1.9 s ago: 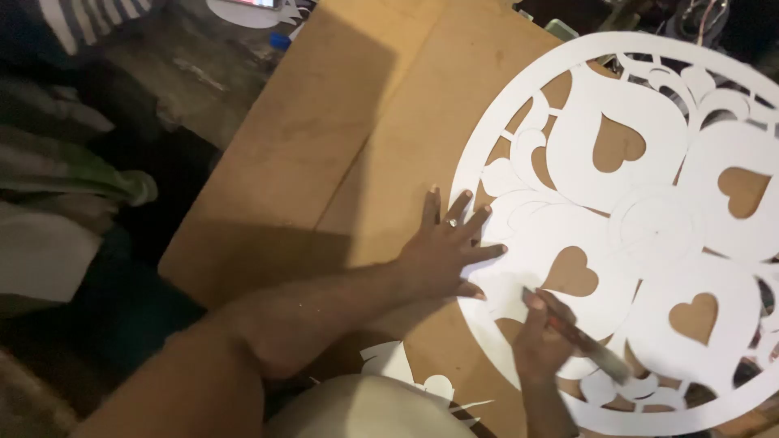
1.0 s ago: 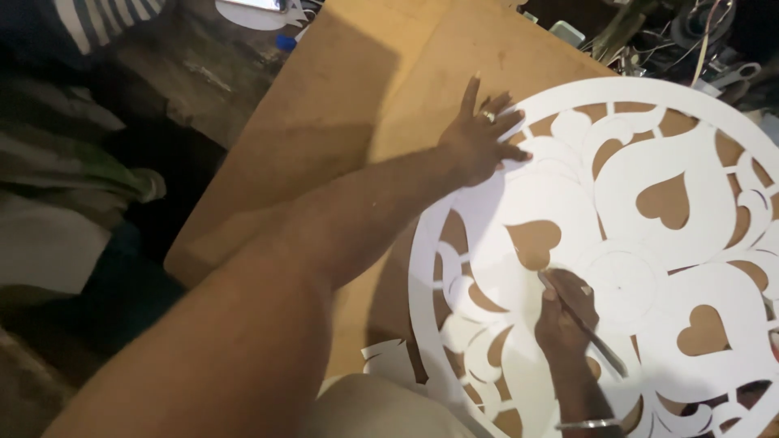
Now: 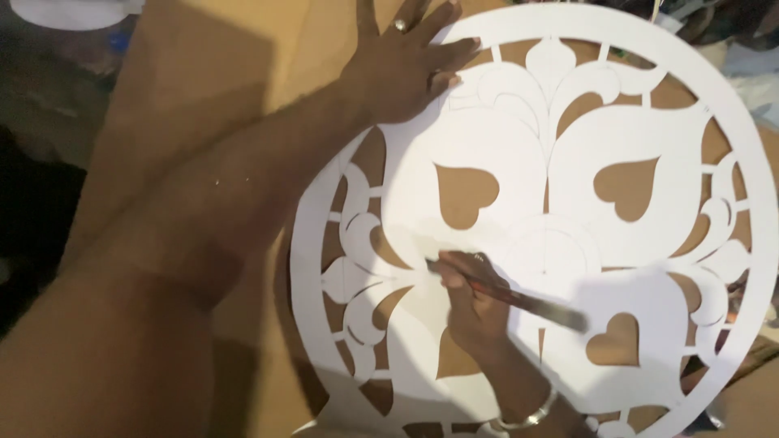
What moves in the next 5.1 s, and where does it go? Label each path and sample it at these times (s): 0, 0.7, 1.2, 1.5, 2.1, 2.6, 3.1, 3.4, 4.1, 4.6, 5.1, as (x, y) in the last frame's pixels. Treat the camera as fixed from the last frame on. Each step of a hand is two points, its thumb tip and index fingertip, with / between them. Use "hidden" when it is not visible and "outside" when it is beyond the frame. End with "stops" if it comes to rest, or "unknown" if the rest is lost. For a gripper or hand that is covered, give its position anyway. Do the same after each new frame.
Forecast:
round white paper stencil with heart cutouts: (544, 266) (519, 263) stops
flat metal cutting blade with red marking: (508, 296) (593, 60) (575, 53) (613, 60) (571, 55) (556, 39) (551, 33) (551, 30) (541, 31) (541, 34) (545, 40)
left hand: (453, 80)/(472, 41) (468, 111)/(489, 43) (463, 119)/(483, 60) (458, 146)/(479, 115) (457, 136)/(461, 116) (455, 135)/(457, 123) (452, 134)/(455, 122) stops
right hand: (456, 271)/(448, 257) (517, 82)/(512, 91) (501, 86)/(495, 101) (532, 79)/(522, 83) (499, 84)/(494, 98) (491, 81)/(493, 104) (488, 85)/(491, 106) (489, 85)/(498, 110) (485, 96)/(491, 104) (490, 103)/(491, 99) (503, 102)/(515, 100)

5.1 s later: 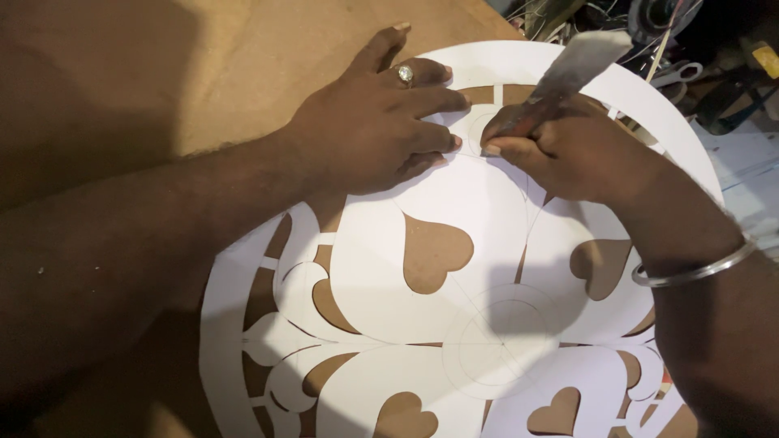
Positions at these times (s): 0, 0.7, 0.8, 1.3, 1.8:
flat metal cutting blade with red marking: (554, 91) (647, 123) (643, 151) (626, 162) (622, 190)
left hand: (442, 165)/(450, 151) (435, 164)/(452, 143) (436, 159)/(454, 141) (435, 157)/(450, 140) (434, 148)/(449, 132)
right hand: (500, 146)/(509, 148) (541, 151)/(530, 151) (555, 159)/(542, 156) (552, 168)/(539, 175) (545, 185)/(532, 188)

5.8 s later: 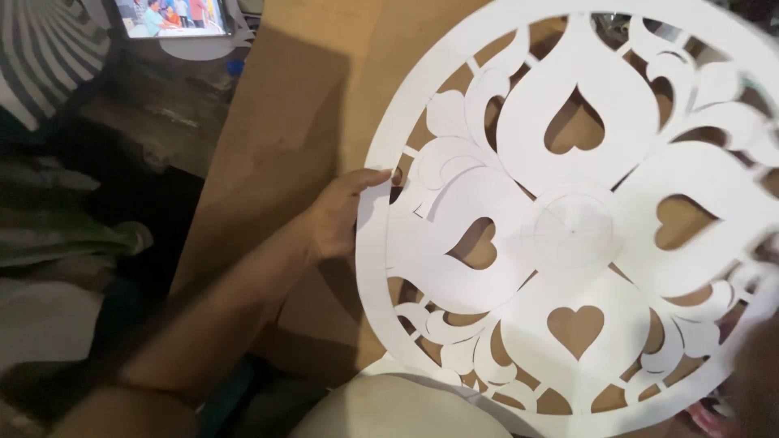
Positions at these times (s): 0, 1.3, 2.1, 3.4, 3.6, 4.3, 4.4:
round white paper stencil with heart cutouts: (572, 231) (568, 208) (569, 213) (579, 227) (592, 237) (657, 276) (667, 290)
flat metal cutting blade with red marking: hidden (524, 199) (529, 204) (362, 345) (418, 337) (649, 351) (663, 352)
small curved white paper scrap: hidden hidden (478, 177) (343, 357) (342, 376) stops
left hand: (384, 171)/(399, 184) (397, 201)/(426, 194) (378, 187)/(436, 209) (400, 146)/(431, 170) (413, 160)/(424, 168) (469, 204)/(471, 206) (479, 232)/(480, 228)
right hand: (694, 303)/(683, 287) (496, 195)/(486, 202) (497, 200)/(474, 197) (366, 370)/(357, 354) (390, 357)/(382, 343) (598, 310)/(596, 295) (612, 313)/(614, 297)

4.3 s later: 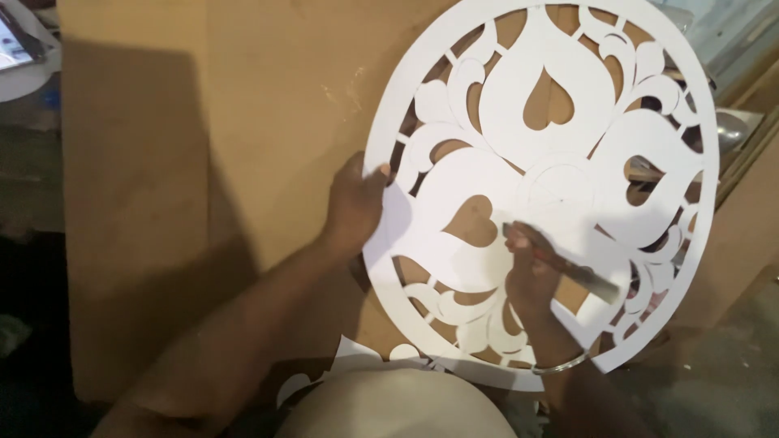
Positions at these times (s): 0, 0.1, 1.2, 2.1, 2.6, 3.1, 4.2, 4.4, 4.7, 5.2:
round white paper stencil with heart cutouts: (560, 200) (569, 210) (585, 225) stops
flat metal cutting blade with red marking: (562, 264) (572, 262) (528, 169) (526, 164) (523, 160) (518, 160) (510, 166) (510, 170) (520, 168) (522, 163)
left hand: (385, 168)/(387, 169) (400, 194)/(400, 190) (440, 227)/(440, 186) stops
right hand: (517, 240)/(513, 227) (528, 239)/(527, 225) (484, 172)/(476, 166) (479, 166)/(472, 167) (477, 165)/(467, 172) (473, 167)/(466, 172) (469, 178)/(465, 182) (471, 183)/(468, 187) (470, 183)/(467, 182) (474, 165)/(468, 169)

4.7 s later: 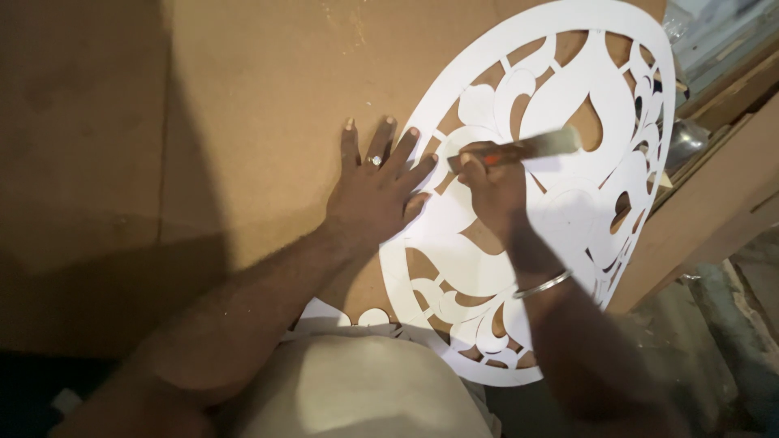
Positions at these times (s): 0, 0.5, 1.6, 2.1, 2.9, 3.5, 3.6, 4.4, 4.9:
flat metal cutting blade with red marking: (514, 152) (518, 148) (513, 140) (513, 137) (509, 138) (515, 144) (519, 147) (508, 166) (529, 174)
left hand: (426, 199)/(431, 157) (426, 199)/(430, 156) (425, 198)/(428, 157) (425, 198)/(429, 155) (426, 197)/(431, 153) (428, 196)/(434, 152) (429, 196)/(434, 152) (435, 166)/(443, 158) (450, 162)/(459, 164)
right hand: (462, 159)/(457, 158) (471, 141)/(462, 144) (467, 141)/(455, 144) (467, 143)/(457, 147) (464, 150)/(458, 155) (464, 157)/(461, 162) (469, 156)/(464, 156) (457, 166)/(453, 164) (472, 169)/(471, 158)

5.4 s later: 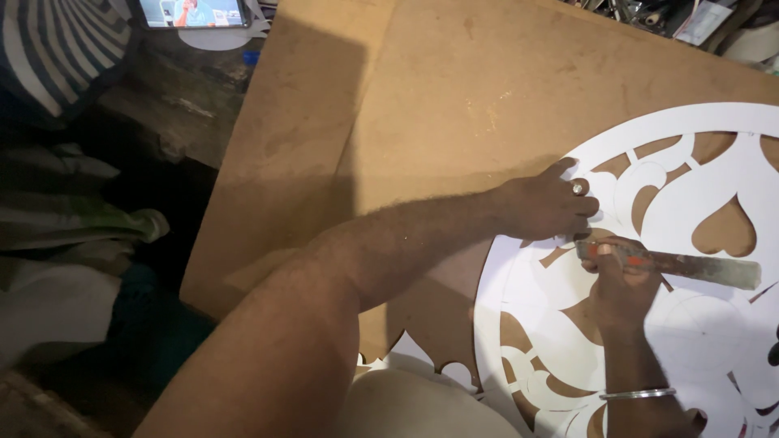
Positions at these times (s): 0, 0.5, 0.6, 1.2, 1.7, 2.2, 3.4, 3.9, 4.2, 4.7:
flat metal cutting blade with red marking: (667, 263) (669, 267) (671, 268) (681, 267) (682, 266) (691, 273) (666, 255) (644, 236) (643, 233) (618, 232)
left hand: (568, 232)/(573, 231) (573, 216)/(581, 216) (572, 222)/(578, 217) (567, 239)/(575, 220) (566, 235)/(572, 221) (535, 324)/(531, 313) (551, 285)/(567, 249) (549, 284)/(560, 252) stops
right hand: (602, 250)/(605, 243) (607, 252)/(609, 247) (608, 252)/(609, 247) (618, 251)/(616, 246) (619, 250)/(616, 246) (628, 255)/(632, 251) (604, 247)/(597, 244) (589, 239)/(585, 255) (589, 240)/(585, 256) (580, 245)/(581, 245)

